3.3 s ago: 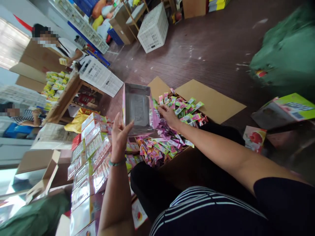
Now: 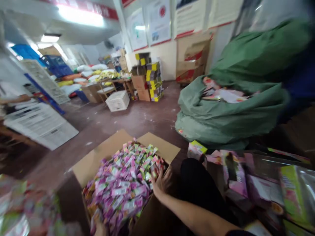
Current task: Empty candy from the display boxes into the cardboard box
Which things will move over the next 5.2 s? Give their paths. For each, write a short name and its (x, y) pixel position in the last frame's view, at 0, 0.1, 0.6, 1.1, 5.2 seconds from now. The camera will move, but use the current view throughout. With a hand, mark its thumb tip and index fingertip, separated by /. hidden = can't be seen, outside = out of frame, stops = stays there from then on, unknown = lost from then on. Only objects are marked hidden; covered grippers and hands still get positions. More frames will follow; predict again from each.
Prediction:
large cardboard box: (125, 187) (133, 189) (137, 182) (143, 173) (143, 172)
right hand: (155, 176)/(163, 168) (156, 178)/(163, 169) (155, 154)/(157, 146) (143, 139)/(141, 133) (134, 149)/(134, 145)

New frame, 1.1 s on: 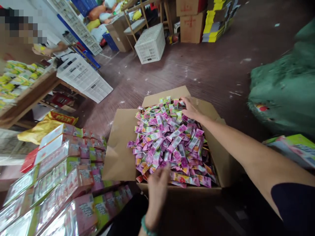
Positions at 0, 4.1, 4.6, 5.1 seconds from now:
left hand: (157, 157)/(159, 161) (167, 153)/(156, 144) (89, 183)/(104, 172) (131, 171)/(131, 164)
right hand: (181, 109)/(178, 98) (166, 121)/(165, 115) (165, 125)/(164, 115) (166, 139)/(161, 123)

